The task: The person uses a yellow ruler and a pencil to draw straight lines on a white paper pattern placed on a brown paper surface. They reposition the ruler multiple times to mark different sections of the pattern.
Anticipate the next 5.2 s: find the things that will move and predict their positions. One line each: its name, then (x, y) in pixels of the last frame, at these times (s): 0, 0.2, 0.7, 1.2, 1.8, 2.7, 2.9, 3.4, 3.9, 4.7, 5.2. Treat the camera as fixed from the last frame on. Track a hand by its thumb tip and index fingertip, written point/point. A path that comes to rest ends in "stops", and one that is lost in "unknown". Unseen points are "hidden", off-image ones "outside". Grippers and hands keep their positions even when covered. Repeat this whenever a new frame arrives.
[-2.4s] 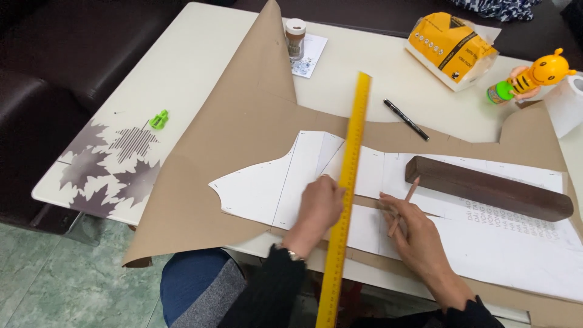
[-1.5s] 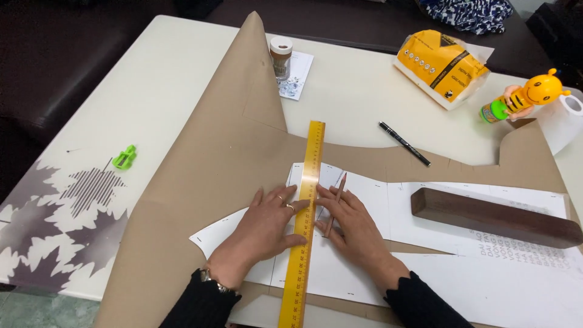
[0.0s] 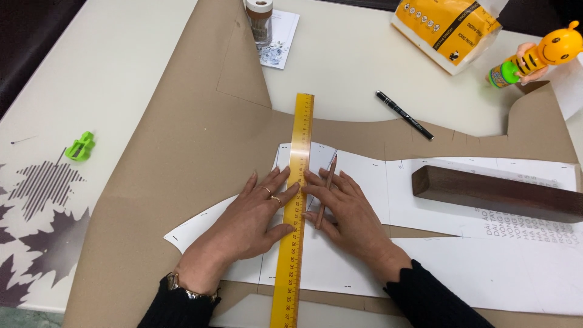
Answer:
left hand: (291, 231)/(300, 189) (292, 232)/(300, 189) (295, 248)/(294, 188) (291, 249)/(296, 189) (292, 247)/(297, 188) (299, 247)/(299, 183) (299, 247)/(299, 183) (290, 247)/(296, 187) stops
right hand: (303, 216)/(301, 190) (303, 216)/(301, 191) (299, 215)/(298, 189) (296, 229)/(297, 187) (297, 247)/(301, 181) stops

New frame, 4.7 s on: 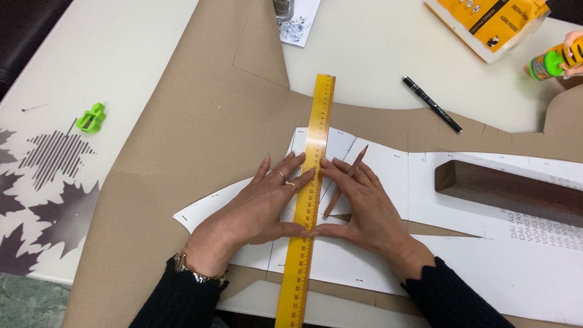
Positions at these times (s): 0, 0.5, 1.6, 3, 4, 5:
brown wooden pencil: (345, 182) (347, 183) (347, 182) (354, 111) (370, 121) (355, 112)
left hand: (305, 240)/(313, 178) (307, 241)/(315, 178) (312, 237)/(316, 171) (302, 243)/(325, 175) (302, 246)/(325, 172) (292, 255)/(322, 164)
right hand: (311, 236)/(320, 172) (312, 235)/(321, 172) (312, 237)/(320, 170) (344, 107)/(338, 115) (362, 115)/(353, 120) (356, 121)/(332, 104)

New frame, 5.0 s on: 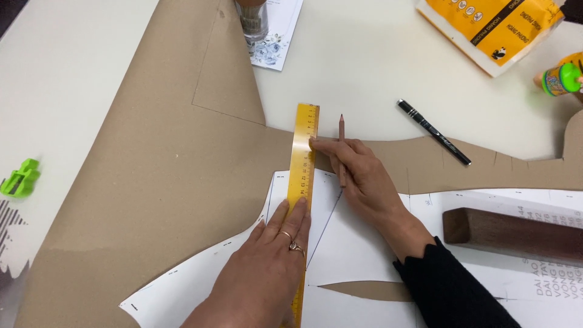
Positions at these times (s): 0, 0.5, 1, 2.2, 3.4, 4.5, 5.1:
yellow ruler: (291, 269) (292, 269) (292, 269) (288, 291) (287, 285) stops
brown wooden pencil: (342, 151) (341, 152) (342, 152) (347, 147) (358, 168) outside outside
left hand: (278, 314)/(305, 216) (284, 319)/(314, 224) (281, 315)/(309, 218) (267, 303)/(310, 222) (263, 301)/(310, 216) outside/(307, 227) outside/(308, 222)
right hand: (343, 160)/(313, 143) (342, 162)/(314, 144) (341, 161)/(314, 143) (332, 146)/(325, 153) (337, 167)/(329, 172) outside outside

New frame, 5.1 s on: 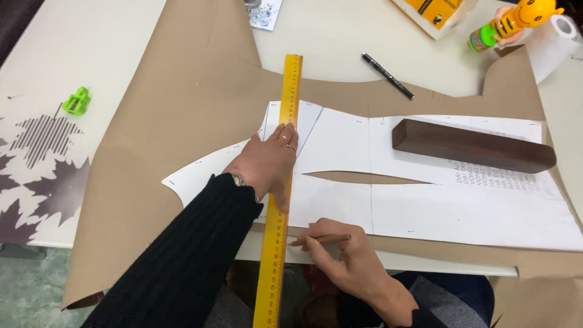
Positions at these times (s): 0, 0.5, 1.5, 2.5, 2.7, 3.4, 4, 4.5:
yellow ruler: (281, 180) (280, 182) (282, 177) (266, 169) (150, 86) (232, 150) (186, 156) (130, 178)
brown wooden pencil: (320, 241) (386, 190) (321, 150) (333, 149) (319, 165) (338, 118) (288, 191) (319, 138)
left hand: (280, 218)/(295, 136) (281, 216)/(294, 140) (275, 221)/(271, 179) (261, 176)/(261, 178) (265, 163)/(260, 161) (151, 248)/(106, 241) (209, 224)/(195, 198) (244, 244)/(232, 255)
right hand: (308, 236)/(299, 243) (375, 193)/(358, 182) (310, 166)/(301, 145) (314, 157)/(301, 138) (302, 167)/(294, 153) (312, 124)/(319, 138) (264, 205)/(263, 198) (292, 144)/(305, 160)

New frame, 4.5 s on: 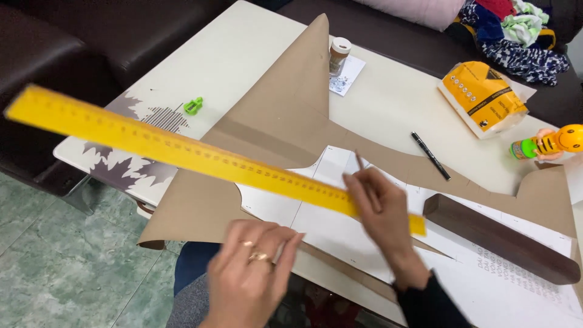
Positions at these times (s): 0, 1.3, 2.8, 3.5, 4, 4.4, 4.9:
yellow ruler: (228, 166) (309, 214) stops
brown wooden pencil: (367, 180) (342, 148) stops
left hand: (298, 232)/(288, 237) (295, 300)/(278, 254) (305, 265)/(294, 235) stops
right hand: (346, 179)/(351, 194) (328, 162)/(328, 148) stops

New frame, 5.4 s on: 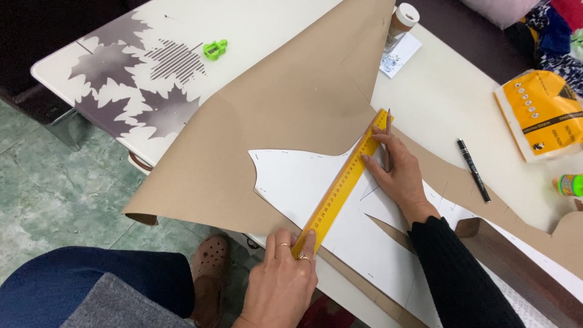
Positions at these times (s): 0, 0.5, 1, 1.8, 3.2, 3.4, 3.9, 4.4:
brown wooden pencil: (388, 139) (387, 140) (388, 140) (385, 140) (385, 140) (386, 138) (315, 201) (320, 204)
left hand: (314, 267)/(308, 236) (327, 260)/(319, 243) (336, 260)/(337, 233) (336, 246)/(348, 215) (340, 237)/(350, 207) (340, 235)/(348, 207) (328, 236)/(345, 216) (340, 231)/(353, 207)
right hand: (360, 157)/(368, 142) (361, 157)/(368, 142) (361, 156)/(368, 142) (360, 156)/(368, 142) (360, 156)/(367, 142) (363, 154)/(371, 135) (300, 197)/(297, 212) (292, 216)/(305, 225)

